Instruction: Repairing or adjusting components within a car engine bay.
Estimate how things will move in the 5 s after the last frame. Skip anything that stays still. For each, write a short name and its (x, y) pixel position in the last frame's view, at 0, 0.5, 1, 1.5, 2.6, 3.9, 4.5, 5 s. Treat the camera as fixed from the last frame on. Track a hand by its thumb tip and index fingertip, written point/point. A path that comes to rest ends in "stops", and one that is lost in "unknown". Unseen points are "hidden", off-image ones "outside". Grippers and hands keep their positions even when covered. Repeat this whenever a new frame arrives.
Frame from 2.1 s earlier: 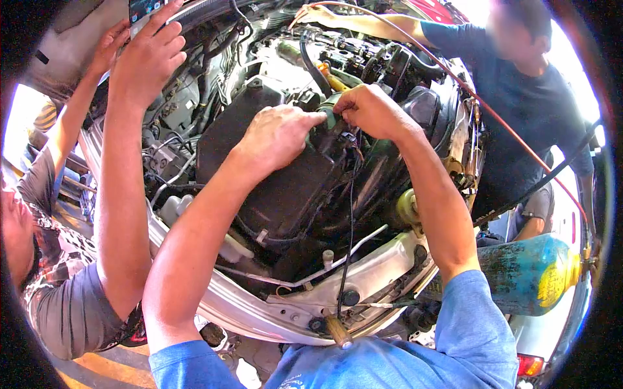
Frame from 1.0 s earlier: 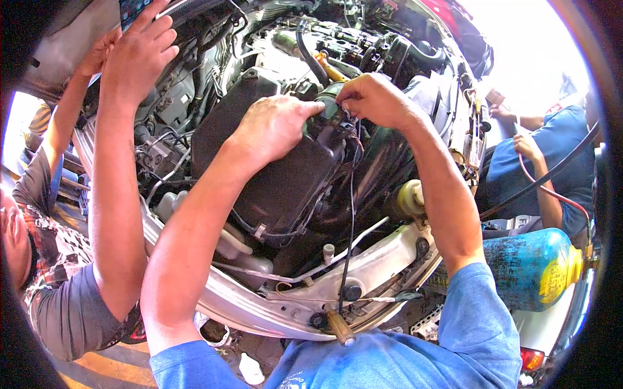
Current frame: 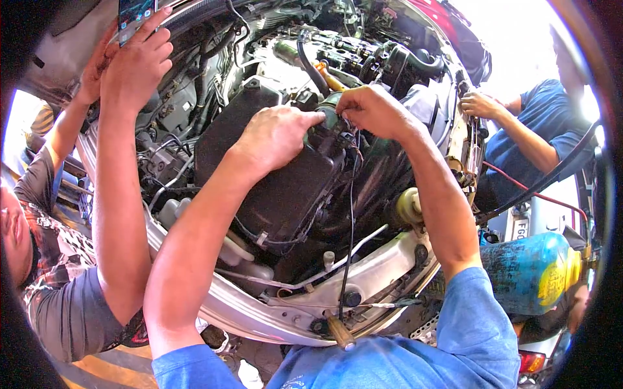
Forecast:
left hand: (294, 130)/(319, 114) (295, 131)/(321, 114) (298, 129)/(318, 117) (296, 128)/(320, 113) (295, 129)/(319, 114) (294, 131)/(319, 115) (295, 96)/(309, 82) (293, 76)/(300, 65)
right hand: (347, 115)/(341, 110) (343, 114)/(341, 108) (346, 117)/(341, 114) (344, 117)/(339, 112) (345, 117)/(339, 113) (345, 117)/(340, 111) (348, 100)/(339, 90) (295, 90)/(295, 86)

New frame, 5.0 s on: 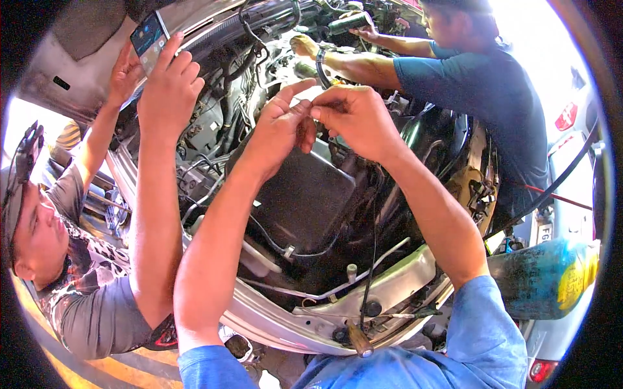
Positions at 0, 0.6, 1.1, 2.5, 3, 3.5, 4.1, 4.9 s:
screwdriver with amber-brown handle: (355, 334) (355, 334) (355, 334) (355, 334) (355, 334) (374, 338) (398, 344) (407, 114)
small metal screw: (311, 107) (316, 104) (324, 114) (328, 136) hidden hidden hidden hidden
left hand: (313, 100)/(319, 88) (312, 100)/(323, 93) (322, 108)/(325, 102) (326, 136)/(324, 131) stops
right hand: (316, 112)/(315, 109) (321, 105)/(317, 113) (329, 101)/(322, 111) (418, 199)/(414, 188) (418, 249)/(417, 238) (373, 349)/(349, 337) (396, 352)/(378, 335) (424, 87)/(425, 63)

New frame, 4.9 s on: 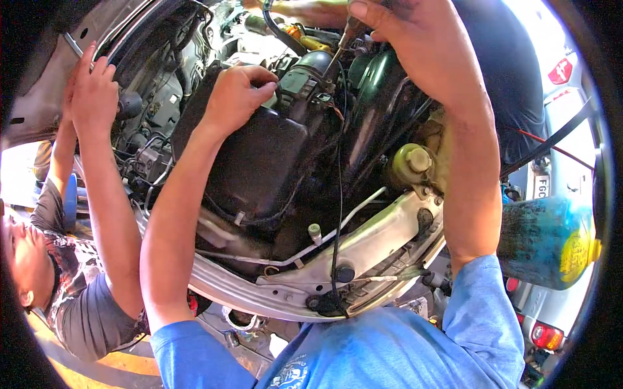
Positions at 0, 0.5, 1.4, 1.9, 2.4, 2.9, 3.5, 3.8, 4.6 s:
screwdriver with amber-brown handle: (348, 39) (315, 38) (284, 38) (278, 40) (269, 39) (268, 37) (268, 41) (291, 33) (290, 39)
right hand: outside outside outside (273, 5)/outside outside outside (255, 3)/outside outside outside

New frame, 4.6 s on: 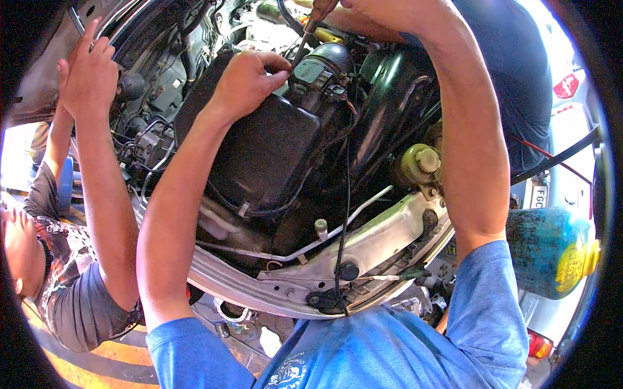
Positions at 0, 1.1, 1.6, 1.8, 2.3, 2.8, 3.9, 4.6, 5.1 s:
screwdriver with amber-brown handle: (311, 26) (300, 28) (293, 28) stops

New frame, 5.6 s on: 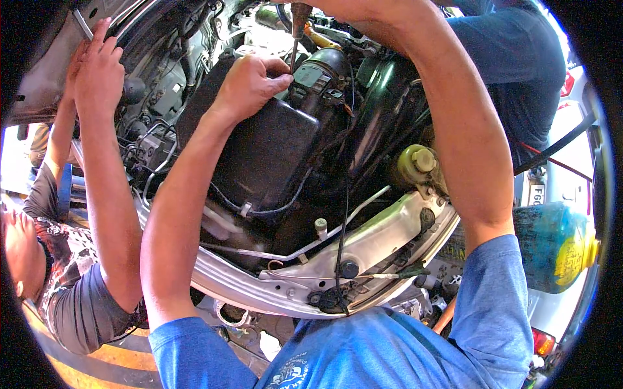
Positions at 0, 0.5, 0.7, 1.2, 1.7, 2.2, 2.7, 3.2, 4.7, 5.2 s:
screwdriver with amber-brown handle: (297, 32) (336, 17) (373, 132) (433, 247) (419, 202) (408, 160) (363, 27) (356, 31) (353, 32) (349, 33)
left hand: (290, 78)/(286, 73) (282, 68)/(279, 68) (283, 55)/(284, 60) (301, 129)/(294, 162) (303, 176)/(310, 199) (268, 114)/(282, 126) (331, 83)/(311, 58) (330, 84)/(318, 66) stops
right hand: outside outside (429, 96)/(435, 72) (461, 191)/(437, 171) (424, 144)/(399, 136) (415, 97)/(393, 92) outside outside outside (360, 6)/outside

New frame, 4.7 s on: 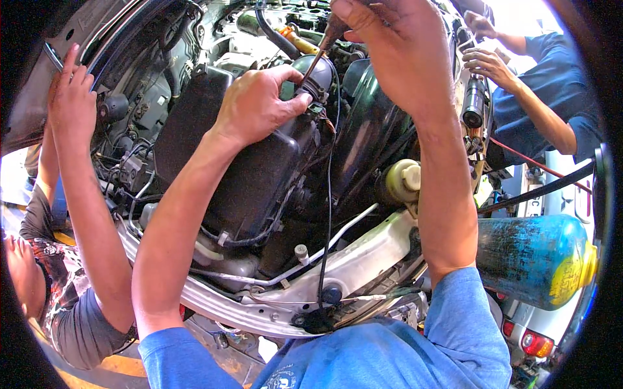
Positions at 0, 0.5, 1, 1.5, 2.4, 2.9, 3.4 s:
screwdriver with amber-brown handle: (326, 44) (318, 46) (317, 43) (311, 34) (306, 48) (306, 42) (289, 38)
left hand: (308, 97)/(295, 81) (308, 96)/(295, 79) (306, 96)/(293, 81) (307, 98)/(290, 80) (301, 100)/(263, 79) (300, 104)/(265, 81) (301, 103)/(267, 87)
right hand: (339, 2)/outside (330, 13)/outside (322, 2)/outside outside outside outside outside

